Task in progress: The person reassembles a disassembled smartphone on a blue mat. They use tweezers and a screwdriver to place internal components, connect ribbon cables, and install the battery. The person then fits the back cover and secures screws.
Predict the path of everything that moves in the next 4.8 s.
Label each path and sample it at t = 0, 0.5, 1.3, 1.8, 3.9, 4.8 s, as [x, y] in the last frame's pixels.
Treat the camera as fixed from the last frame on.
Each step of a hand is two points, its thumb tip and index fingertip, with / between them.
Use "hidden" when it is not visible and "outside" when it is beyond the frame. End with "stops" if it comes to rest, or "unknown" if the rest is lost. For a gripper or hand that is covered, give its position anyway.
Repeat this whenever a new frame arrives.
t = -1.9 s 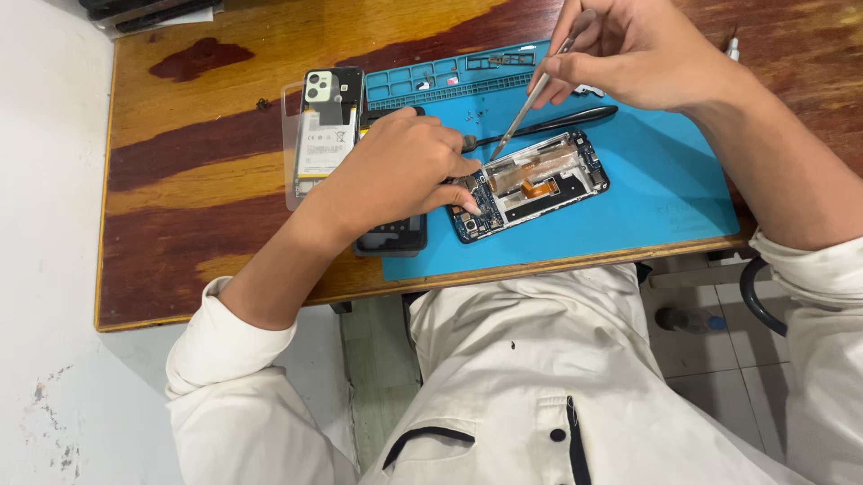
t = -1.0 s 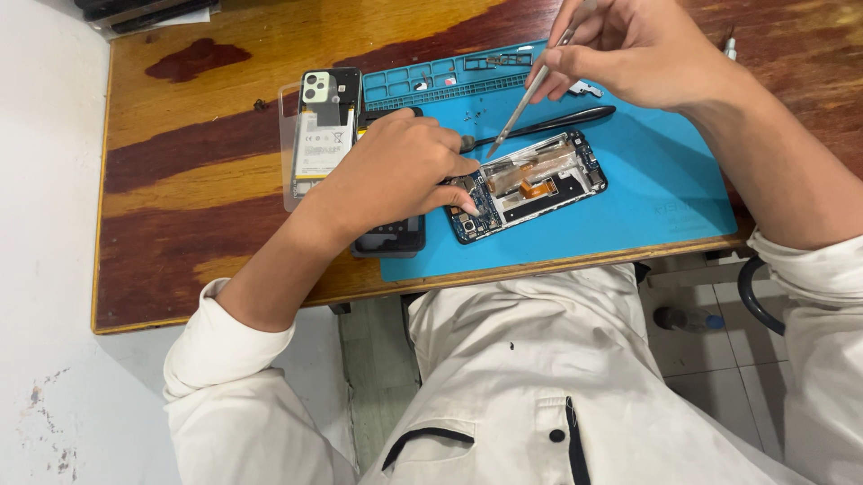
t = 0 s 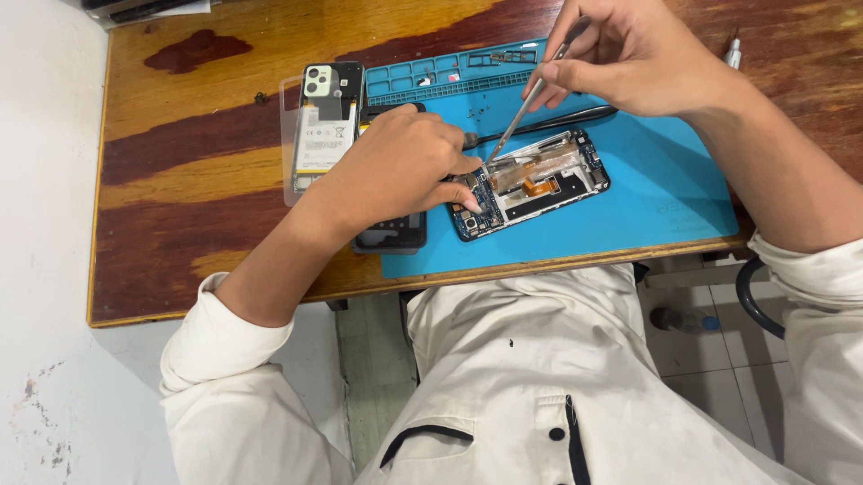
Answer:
thin metal blade tool: [534, 93] [536, 89] [535, 90] [543, 94] hidden [554, 121]
left hand: [474, 213]/[473, 171] [474, 213]/[475, 169] [475, 214]/[474, 170] [473, 214]/[472, 170] [475, 253]/[489, 128] [456, 224]/[452, 157]
right hand: [550, 64]/[551, 65] [551, 62]/[553, 63] [551, 65]/[550, 64] [539, 107]/[525, 110] unknown

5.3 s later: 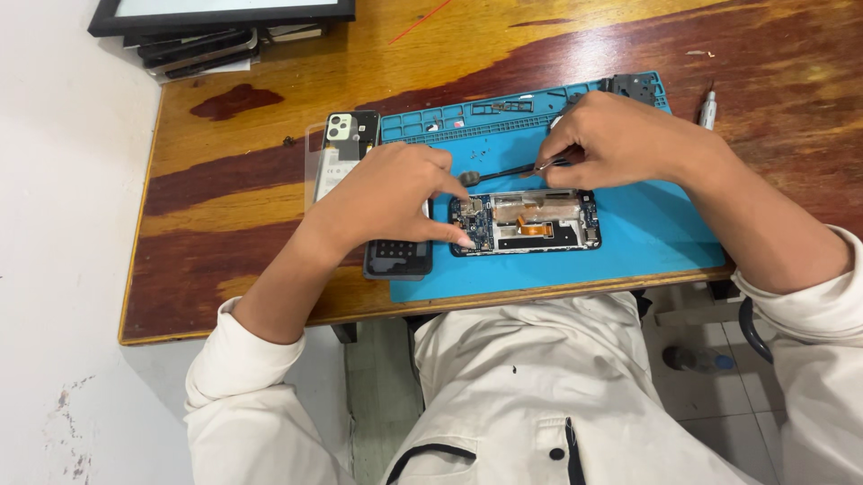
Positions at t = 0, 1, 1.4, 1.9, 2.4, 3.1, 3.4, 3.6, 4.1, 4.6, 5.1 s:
thin metal blade tool: [550, 164] [547, 165] [539, 171] [522, 237] [522, 256] [530, 229] [534, 218] [540, 212] [539, 217] [532, 219] [527, 219]
left hand: [463, 250]/[467, 200] [463, 259]/[493, 195] [467, 240]/[489, 196] [476, 218]/[484, 190] [471, 222]/[483, 191] [486, 218]/[485, 185] [488, 216]/[494, 184] [487, 216]/[495, 179] [490, 220]/[493, 203] [488, 223]/[486, 198] [487, 222]/[484, 193]
right hand: [557, 175]/[545, 170] [553, 179]/[543, 174] [540, 186]/[523, 175] [526, 255]/[503, 238] [530, 265]/[492, 240] [545, 209]/[517, 201] [545, 221]/[511, 212] [548, 221]/[514, 209] [549, 225]/[512, 212] [538, 227]/[505, 212] [544, 219]/[503, 216]

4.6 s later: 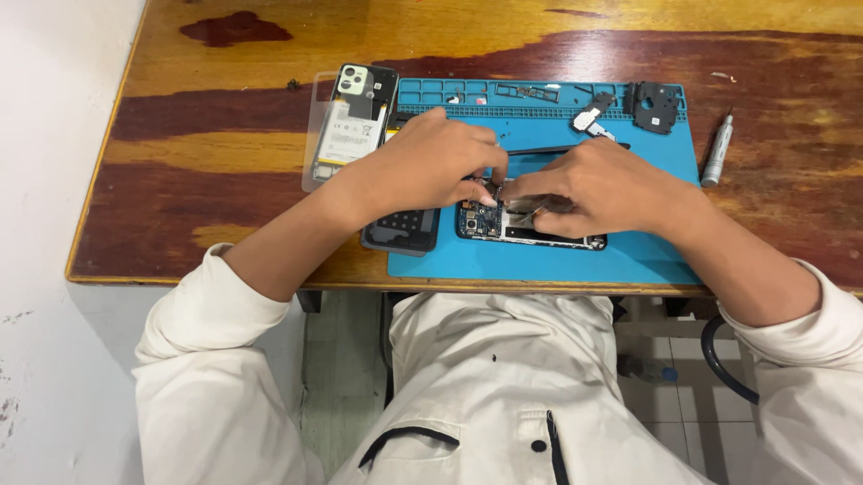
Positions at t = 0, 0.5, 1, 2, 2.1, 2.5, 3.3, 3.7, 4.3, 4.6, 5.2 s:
thin metal blade tool: [534, 213] [528, 212] [525, 221] [539, 198] [540, 195] [546, 185] [533, 230] [527, 235] stops
left hand: [490, 209]/[492, 184] [489, 208]/[491, 179] [486, 207]/[493, 179] [482, 225]/[477, 201] [486, 229]/[479, 192] [506, 254]/[522, 197] [482, 271]/[487, 218] [477, 274]/[484, 223] [466, 282]/[485, 230] [462, 278]/[484, 227] [463, 269]/[473, 219]
right hand: [539, 221]/[508, 201] [545, 215]/[504, 205] [538, 221]/[508, 210] [590, 207]/[564, 194] [582, 213]/[556, 200] [555, 225]/[552, 207] [521, 264]/[506, 226] [521, 260]/[514, 231] [519, 265]/[521, 233] [520, 268]/[523, 235] [521, 270]/[502, 231]

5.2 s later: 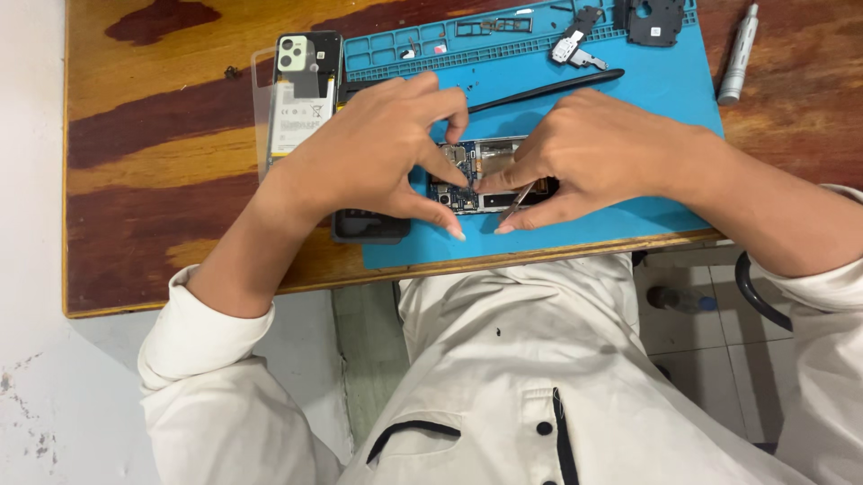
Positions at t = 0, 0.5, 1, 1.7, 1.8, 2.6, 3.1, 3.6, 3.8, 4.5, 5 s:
thin metal blade tool: [519, 201] [525, 200] [527, 191] [524, 195] [526, 194] [574, 66] [551, 135] [547, 132] [565, 123] [599, 117] [602, 119]
left hand: [450, 245]/[455, 188] [459, 238]/[469, 194] [447, 268]/[467, 194] [456, 257]/[464, 198] [453, 260]/[462, 203] [483, 219]/[484, 157] [489, 227]/[480, 204] [498, 225]/[517, 189] [494, 223]/[512, 195] [499, 220]/[530, 189] [499, 222]/[526, 197]
right hand: [516, 235]/[492, 194] [525, 245]/[492, 195] [520, 230]/[502, 185] [518, 233]/[501, 188] [520, 230]/[502, 184] [577, 83]/[575, 71] [555, 163]/[559, 146] [551, 196]/[568, 148] [562, 142]/[567, 135] [576, 152]/[592, 134] [584, 147]/[590, 131]

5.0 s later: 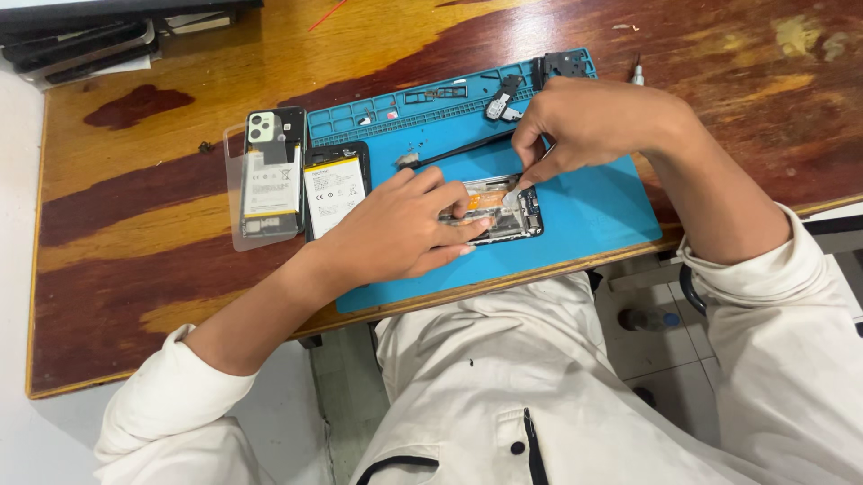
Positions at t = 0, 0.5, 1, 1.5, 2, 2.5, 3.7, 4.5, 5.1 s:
thin metal blade tool: [539, 162] [541, 163] [544, 162] [544, 156] [546, 158] [547, 158] [591, 92] [528, 127] [527, 146]
left hand: [463, 259]/[483, 234] [465, 254]/[480, 232] [461, 257]/[475, 240] [461, 258]/[477, 239] [463, 256]/[480, 236] [464, 255]/[482, 232] [467, 255]/[484, 230] [438, 243]/[436, 208] [436, 251]/[441, 174]
right hand: [528, 186]/[532, 173] [523, 193]/[531, 178] [527, 194]/[537, 177] [525, 191]/[536, 175] [529, 191]/[541, 176] [535, 186]/[541, 174] [509, 209]/[540, 176] [542, 126]/[533, 117] [506, 114]/[500, 92]

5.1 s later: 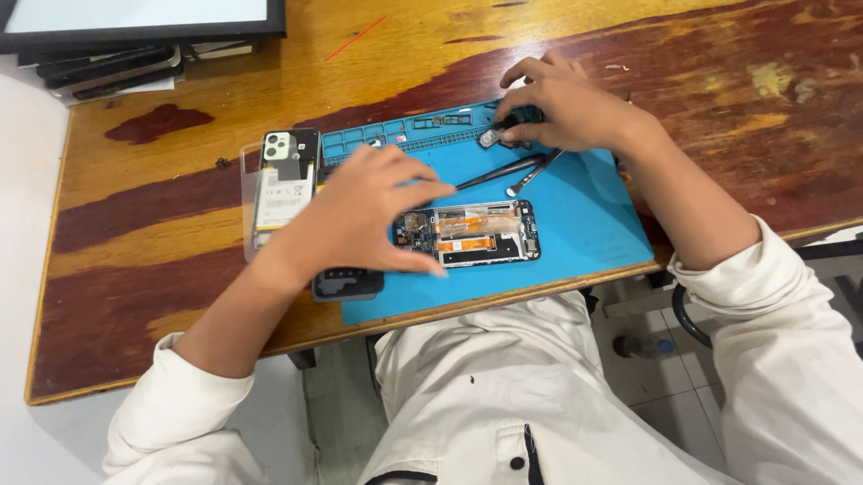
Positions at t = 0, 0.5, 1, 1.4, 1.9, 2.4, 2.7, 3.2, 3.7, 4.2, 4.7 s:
black and silver speaker module: [502, 128] [560, 167] [520, 188] [556, 219] [556, 219] [556, 219] [556, 219] [516, 136] [439, 169] [438, 171] [407, 146]
small metal cover plate: [511, 142] [511, 142] [511, 142] [511, 142] [513, 137] [513, 226] stops
left hand: [439, 267]/[446, 194] [452, 278]/[454, 221] [451, 289]/[463, 229] [448, 290]/[460, 238] [439, 279]/[450, 254] [438, 233]/[426, 224] [440, 241]/[432, 229] [431, 229]/[422, 222] [424, 229]/[420, 221] [424, 228]/[421, 220] [428, 234]/[413, 229]
right hand: [506, 142]/[501, 122] [566, 168]/[563, 166] [542, 209]/[512, 180] [545, 174]/[533, 171] [510, 148]/[510, 134] [526, 242]/[510, 240] [520, 212]/[526, 193] [500, 149]/[515, 139] [445, 184]/[433, 172] [447, 186]/[430, 173] [404, 156]/[389, 146]

